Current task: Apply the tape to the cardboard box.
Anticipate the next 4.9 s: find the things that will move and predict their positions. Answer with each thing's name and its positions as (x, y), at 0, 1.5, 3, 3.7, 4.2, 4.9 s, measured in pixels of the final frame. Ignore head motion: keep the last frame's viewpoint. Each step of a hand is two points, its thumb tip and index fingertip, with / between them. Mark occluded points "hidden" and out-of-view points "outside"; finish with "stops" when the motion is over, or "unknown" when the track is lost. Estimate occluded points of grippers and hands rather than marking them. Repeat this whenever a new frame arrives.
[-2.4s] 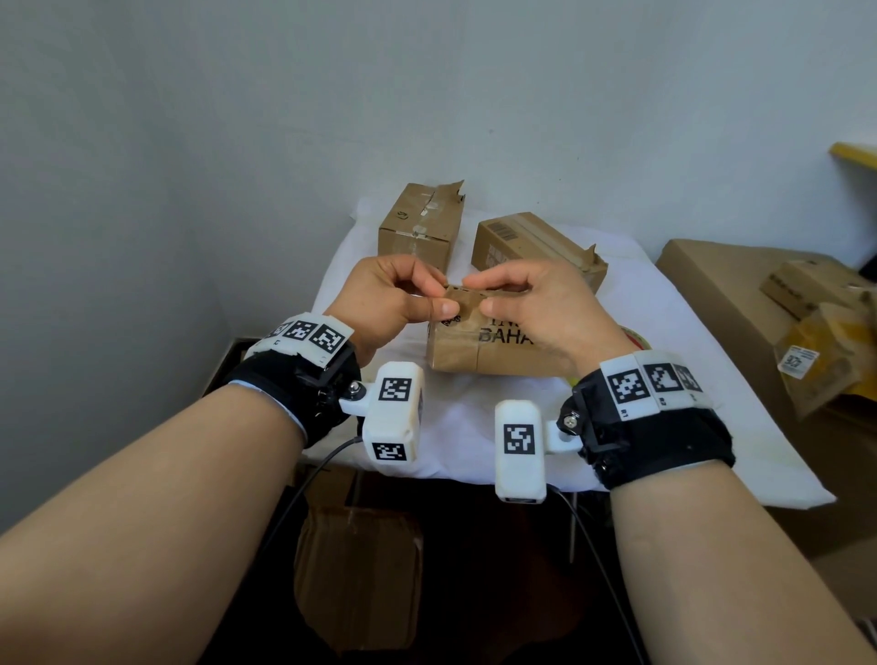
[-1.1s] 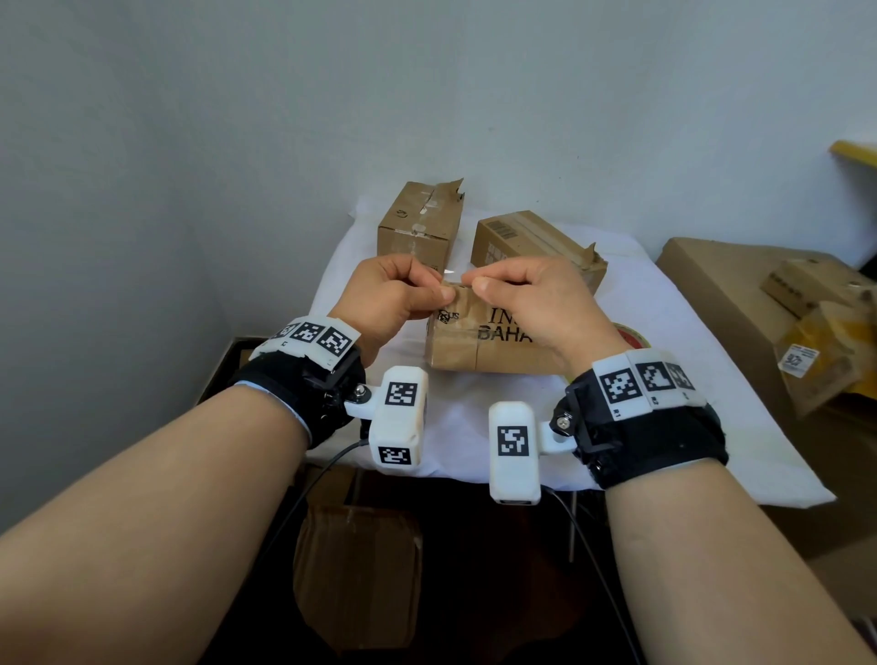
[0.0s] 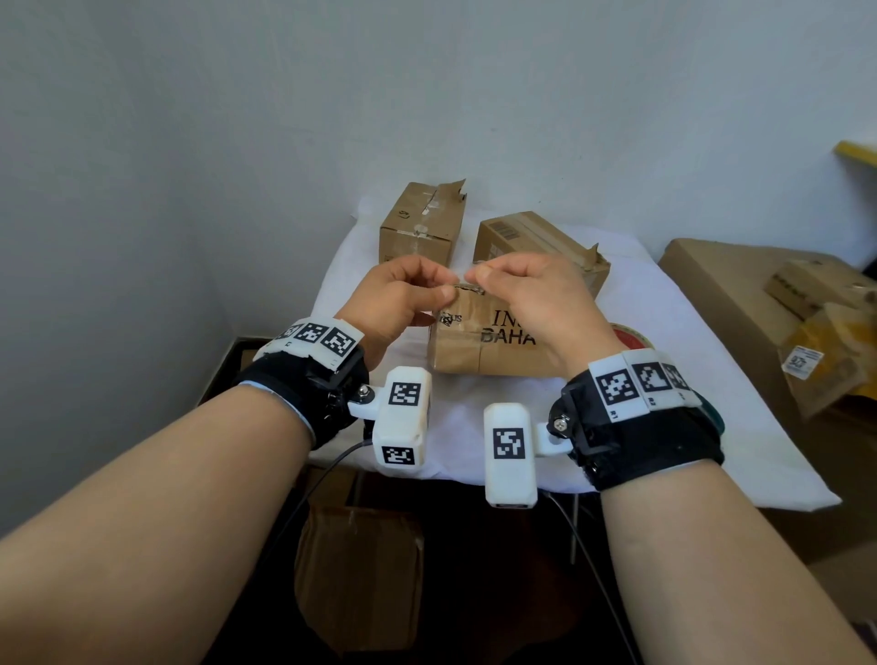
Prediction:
left hand: (452, 296)/(453, 286) (442, 283)/(461, 276) (445, 288)/(432, 265) (448, 290)/(440, 280) (451, 295)/(456, 273) (433, 305)/(448, 311)
right hand: (474, 268)/(465, 271) (510, 294)/(481, 289) (501, 301)/(469, 292) (489, 279)/(489, 265) stops

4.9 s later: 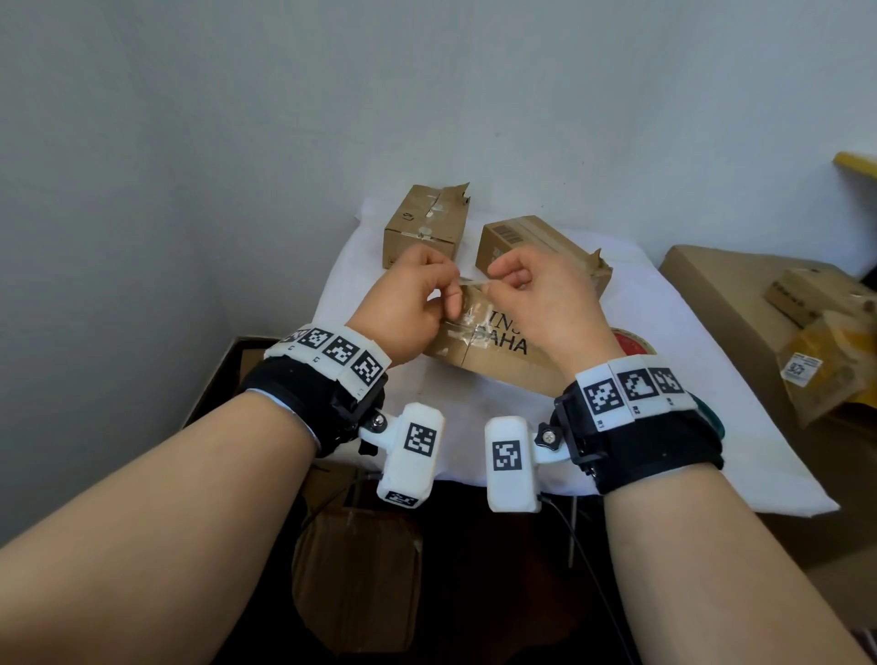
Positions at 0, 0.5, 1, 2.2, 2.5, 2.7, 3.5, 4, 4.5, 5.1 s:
strip of clear tape: (473, 288) (471, 283) (472, 270) (475, 284) (473, 275) (473, 277) (471, 293) stops
left hand: (437, 307)/(452, 312) (456, 299)/(443, 277) (455, 301)/(443, 281) (455, 302)/(466, 286) (474, 289)/(456, 292) (466, 289)/(450, 292) (455, 291)/(459, 283) (448, 294)/(454, 281) (451, 298)/(456, 283) (464, 307)/(462, 286)
right hand: (488, 282)/(491, 268) (484, 273)/(494, 264) (489, 269)/(491, 281) (483, 277)/(485, 280) (480, 273)/(487, 284) (481, 274)/(488, 287) (481, 283)/(482, 291) (478, 298)/(473, 285) stops

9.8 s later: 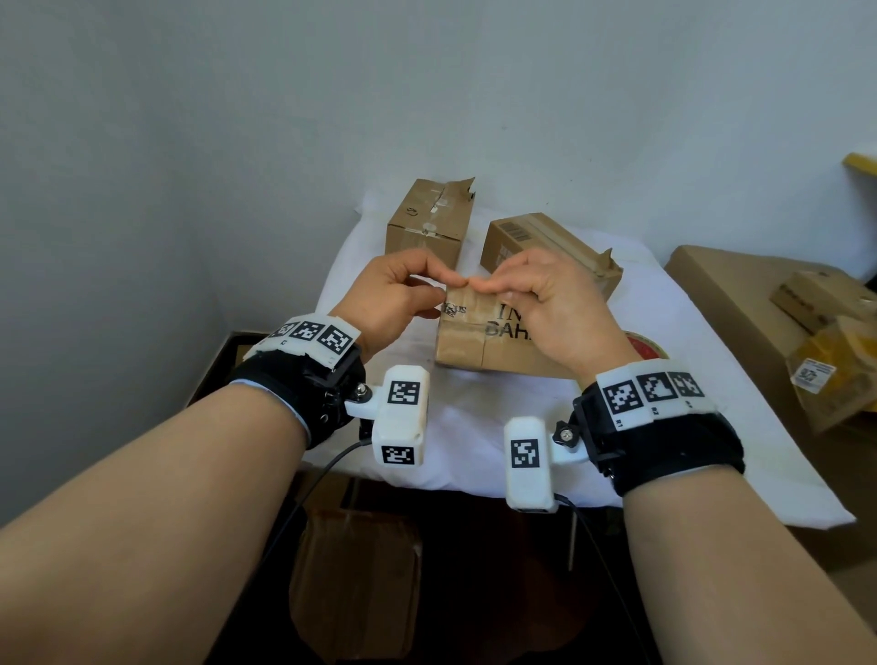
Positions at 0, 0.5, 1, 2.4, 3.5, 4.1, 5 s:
cardboard box with black lettering: (502, 335) (509, 335) (507, 342) (511, 350) (520, 355) (508, 335) (498, 331)
left hand: (437, 297)/(455, 285) (467, 302)/(460, 290) (465, 313)/(448, 270) (466, 289)/(466, 288) (489, 351)/(478, 297) (474, 376)/(468, 279) (472, 347)/(457, 278)
right hand: (500, 291)/(470, 280) (520, 280)/(508, 273) (471, 293)/(478, 296) (467, 328)/(471, 301) (511, 327)/(484, 312) (495, 362)/(480, 279) (486, 338)/(469, 290)

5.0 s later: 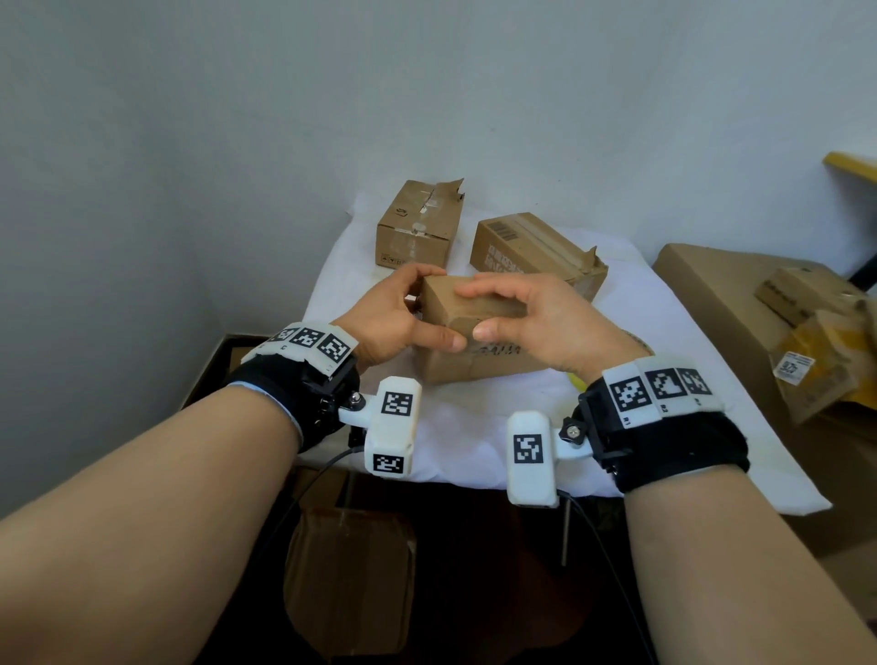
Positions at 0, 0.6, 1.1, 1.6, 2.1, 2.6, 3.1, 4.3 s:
cardboard box with black lettering: (484, 328) (484, 311) (491, 310) (485, 274) (473, 275) (463, 276) (457, 283) (464, 314)
left hand: (459, 343)/(444, 277) (477, 324)/(448, 239) (482, 325)/(452, 238) (476, 328)/(487, 216) (491, 325)/(472, 213) (482, 325)/(465, 213) (472, 300)/(433, 209) (449, 282)/(415, 314)
right hand: (473, 334)/(455, 287) (496, 299)/(483, 258) (492, 297)/(487, 259) (496, 331)/(500, 218) (479, 315)/(486, 231) (480, 287)/(473, 232) (499, 267)/(481, 239) (495, 313)/(498, 309)

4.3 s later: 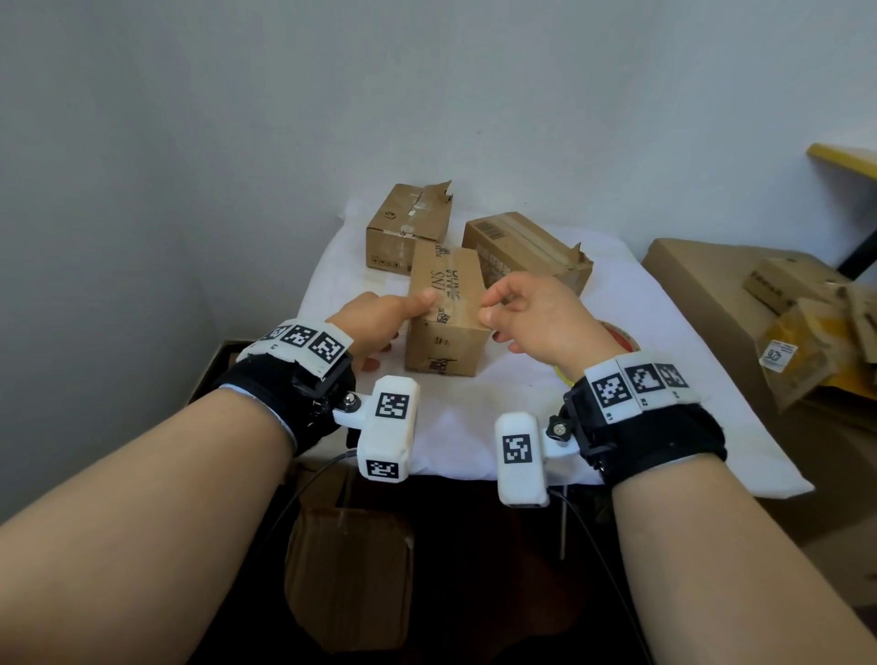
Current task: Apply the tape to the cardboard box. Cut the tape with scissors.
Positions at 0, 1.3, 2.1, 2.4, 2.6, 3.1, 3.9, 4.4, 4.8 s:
cardboard box with black lettering: (445, 310) (459, 346) stops
yellowish tape roll: (606, 351) (578, 343) (551, 284) (539, 290) (530, 283) (524, 286) (522, 280) (524, 282) (518, 284)
left hand: (433, 281)/(404, 313) (429, 265)/(438, 241) (520, 307)/(514, 281) (520, 321)/(513, 297) (522, 296)/(508, 288) (507, 285)/(504, 273) (515, 325)/(508, 279) (523, 290)/(505, 280) (511, 271)/(507, 278)
right hand: (479, 310)/(482, 305) (595, 339)/(584, 331) (554, 254)/(559, 264) (549, 241)/(545, 267) (560, 225)/(534, 254) (528, 268)/(531, 276) (529, 293)/(530, 285) (525, 296)/(532, 291) (525, 317)/(524, 291)

